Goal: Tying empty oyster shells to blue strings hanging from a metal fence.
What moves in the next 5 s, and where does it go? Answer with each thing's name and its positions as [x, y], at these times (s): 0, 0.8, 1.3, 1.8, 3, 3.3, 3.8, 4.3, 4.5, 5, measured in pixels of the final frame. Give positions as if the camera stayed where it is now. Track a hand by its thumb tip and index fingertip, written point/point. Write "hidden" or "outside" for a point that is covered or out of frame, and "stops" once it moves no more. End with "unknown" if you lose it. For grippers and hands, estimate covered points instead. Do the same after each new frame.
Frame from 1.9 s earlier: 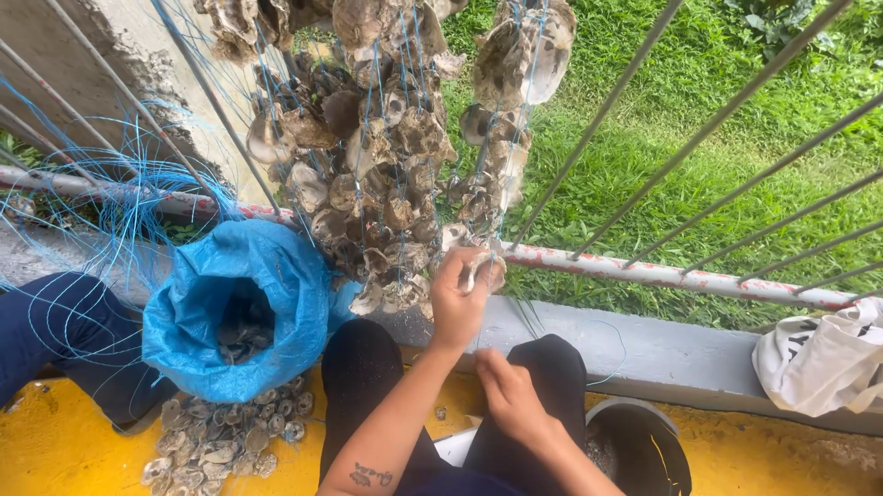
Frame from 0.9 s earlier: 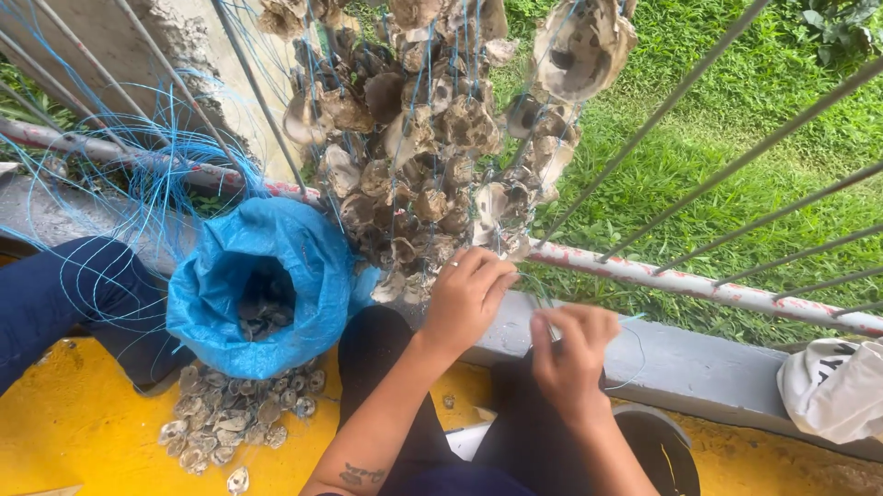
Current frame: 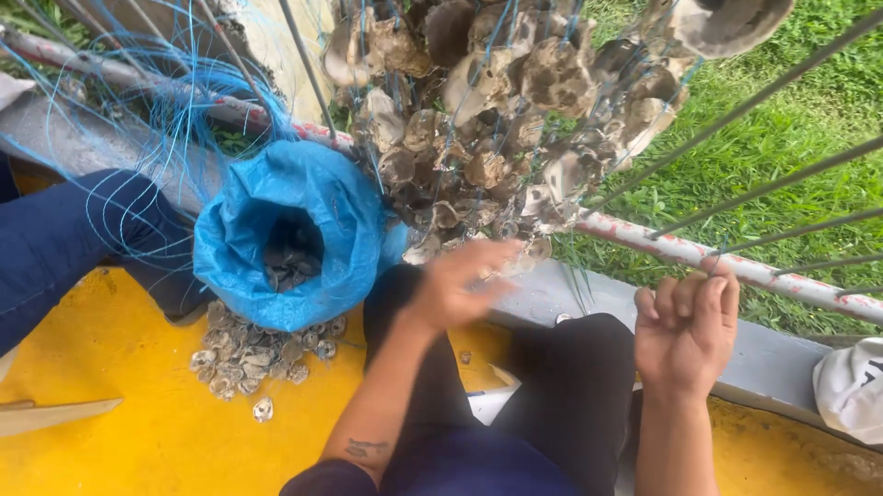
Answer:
blue string strung with shells: [621, 262] [588, 271] [603, 276] [604, 280] [620, 252] [618, 247] [620, 248] [617, 250] [623, 248] [630, 254]
left hand: [501, 277]/[503, 255] [316, 224]/[304, 213] [316, 236]/[307, 224] [312, 218]/[303, 204] [322, 200]/[313, 168] [311, 213]/[302, 182] [327, 217]/[309, 187] [334, 225]/[316, 199] [316, 217]/[303, 215] [283, 200]/[269, 190]
right hand: [721, 283]/[710, 274] [622, 283]/[609, 279] [638, 290]/[624, 286] [640, 295]/[625, 291] [657, 274]/[642, 268] [653, 271]/[638, 265] [661, 275]/[646, 269] [662, 279]/[648, 272] [668, 280]/[653, 275] [676, 289]/[660, 282]

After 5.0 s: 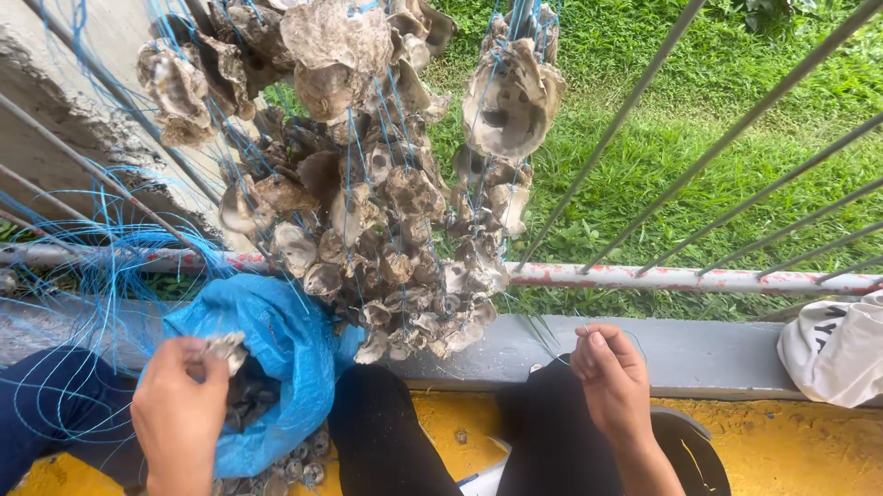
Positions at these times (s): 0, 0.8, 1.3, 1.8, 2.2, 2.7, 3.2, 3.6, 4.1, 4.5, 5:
blue string strung with shells: [549, 317] [568, 334] [577, 336] [591, 314] [584, 294] [602, 291] [616, 293] [573, 339] [572, 333] [566, 330] [564, 329]
rough cupped oyster shell: [223, 351] [495, 303] [540, 287] [545, 288] [555, 293] [575, 293] [582, 301] [535, 289] [518, 292] [525, 301] [524, 302]
left hand: [216, 356]/[201, 351] [477, 312]/[460, 289] [514, 312]/[512, 296] [517, 312]/[527, 314] [518, 313]/[534, 324] [548, 339]/[530, 297] [569, 363]/[546, 293] [506, 294]/[519, 279] [509, 296]/[541, 294] stops
right hand: [597, 340]/[581, 336] [589, 359]/[583, 348] [598, 355]/[592, 347] [611, 337]/[607, 325] [584, 299]/[584, 302] [604, 307]/[597, 310] [615, 316]/[610, 313] [583, 354]/[583, 330] [589, 343]/[579, 341] [579, 340]/[576, 338] [577, 338]/[577, 337]

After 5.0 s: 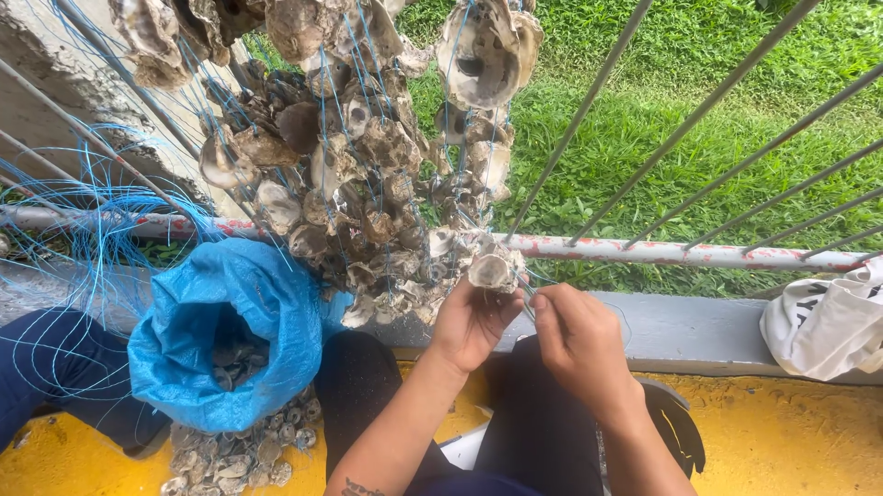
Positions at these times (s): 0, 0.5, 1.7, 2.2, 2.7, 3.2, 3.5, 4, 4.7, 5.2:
blue string strung with shells: [527, 292] [530, 295] [502, 290] [506, 290] [515, 280] [486, 336] [492, 339] [499, 361] [462, 311] [468, 319]
rough cupped oyster shell: [494, 270] [490, 270] [527, 317] [492, 330] [500, 317] [459, 287] [465, 296] [468, 325] [453, 339] [451, 335]
left hand: [477, 266]/[507, 265] [450, 262]/[471, 251] [502, 313]/[500, 294] [511, 347]/[504, 312] [512, 327]/[504, 304] [474, 299]/[459, 276] [477, 305]/[465, 289] [482, 328]/[470, 318] [469, 346]/[460, 341] [468, 338]/[456, 325]
right hand: [539, 301]/[540, 300] [543, 308]/[544, 311] [512, 325]/[521, 298] [509, 324]/[507, 316] [523, 326]/[521, 322] [517, 369]/[516, 369] [526, 364]/[522, 363] [533, 380]/[531, 377] [487, 333]/[466, 313] [477, 335]/[469, 319]

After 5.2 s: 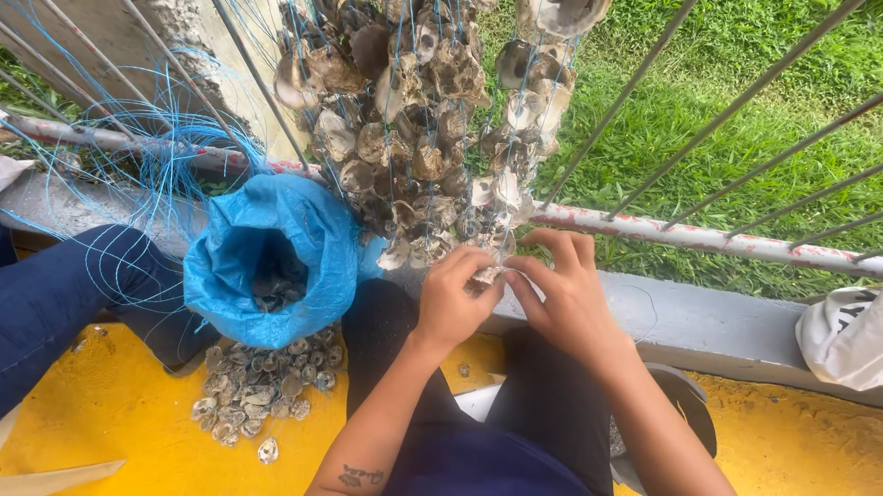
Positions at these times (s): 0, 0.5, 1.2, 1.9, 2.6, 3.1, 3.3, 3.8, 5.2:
blue string strung with shells: [506, 259] [521, 252] [529, 297] [508, 339] [502, 330] [519, 285] [524, 285] [504, 272] [523, 260]
rough cupped oyster shell: [487, 274] [503, 283] [505, 286] [506, 294] [498, 284] [497, 249] stops
left hand: [503, 279]/[493, 265] [521, 291]/[516, 276] [520, 293]/[512, 277] [518, 298]/[515, 284] [512, 288]/[505, 255] [508, 286]/[514, 272] [511, 284]/[513, 276] [325, 261]/[323, 252] [259, 268]/[253, 269]
right hand: [515, 273]/[509, 257] [523, 270]/[521, 268] [536, 321]/[536, 316] [528, 398]/[519, 393] [526, 382]/[516, 375] [534, 291]/[533, 280] [534, 295]/[539, 271] [528, 287]/[522, 282] [539, 285]/[533, 278]

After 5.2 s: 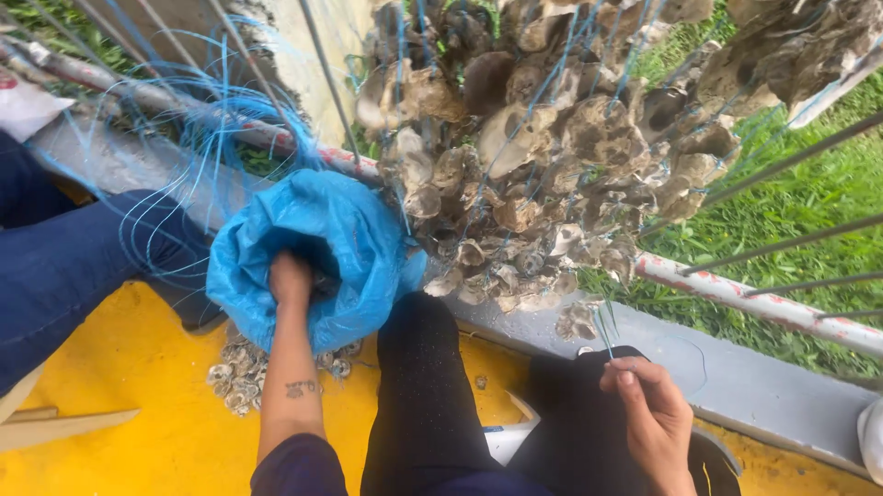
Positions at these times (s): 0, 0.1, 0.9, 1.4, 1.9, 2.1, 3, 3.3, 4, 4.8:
blue string strung with shells: [608, 344] [612, 346] [624, 362] [648, 380] [660, 367] [644, 363] [647, 405] [658, 393] [651, 374] [750, 326]
flat brownish oyster shell: hidden hidden [540, 369] [611, 417] [635, 431] [631, 427] [618, 442] [600, 449] [627, 411] [666, 388]
left hand: [300, 261]/[293, 260] [295, 255]/[290, 254] [516, 366]/[511, 346] [580, 413]/[580, 402] [610, 435]/[616, 432] [611, 436]/[623, 436] [629, 430]/[623, 427] [623, 397]/[658, 409] [656, 391]/[637, 375] [736, 351]/[742, 328]
right hand: [624, 380]/[617, 368] [629, 378]/[624, 367] [615, 410]/[615, 401] [634, 422]/[634, 416] [629, 424]/[637, 417] [624, 425]/[638, 408] [619, 434]/[620, 422] [595, 460]/[589, 446] [677, 410]/[683, 401] [764, 338]/[775, 326]

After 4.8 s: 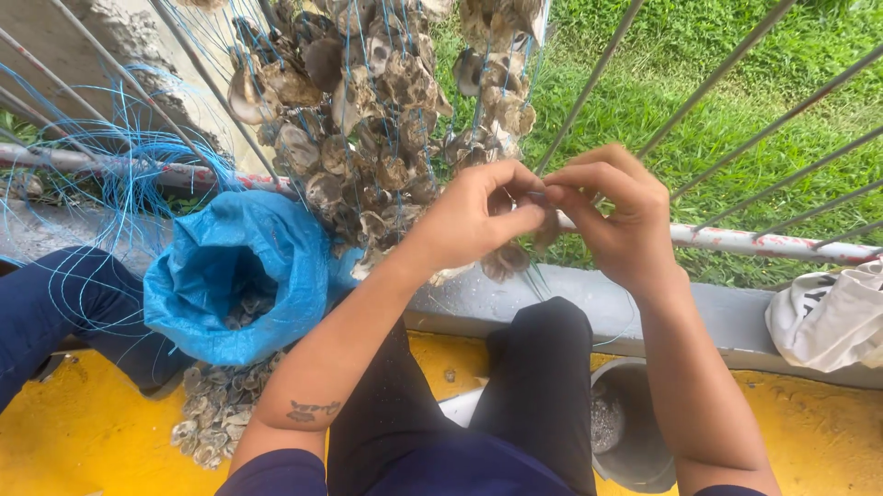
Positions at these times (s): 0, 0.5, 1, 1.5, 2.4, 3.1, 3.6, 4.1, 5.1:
blue string strung with shells: [541, 189] [541, 181] [533, 196] [529, 195] [529, 206] [527, 215] stops
rough cupped oyster shell: [544, 225] hidden hidden hidden [506, 211] [512, 198] [506, 206] [507, 203] [508, 197]
flat brownish oyster shell: [505, 259] [535, 208] [531, 226] [524, 230] [530, 234] [528, 252] [521, 248] [526, 253] [537, 263]
left hand: [539, 211]/[544, 196] [535, 191]/[537, 173] [525, 196]/[522, 191] [526, 200]/[529, 198] [529, 216]/[523, 211] [511, 201]/[498, 198] [509, 206]/[496, 205] [526, 238]/[525, 213] [501, 207]/[490, 206]
right hand: [550, 193]/[552, 181] [555, 175]/[551, 171] [543, 196]/[567, 171] [537, 211]/[544, 197] [545, 210]/[553, 203] [546, 222]/[549, 218] [548, 228]/[550, 221] [538, 229]/[538, 218] [554, 231]/[554, 227]

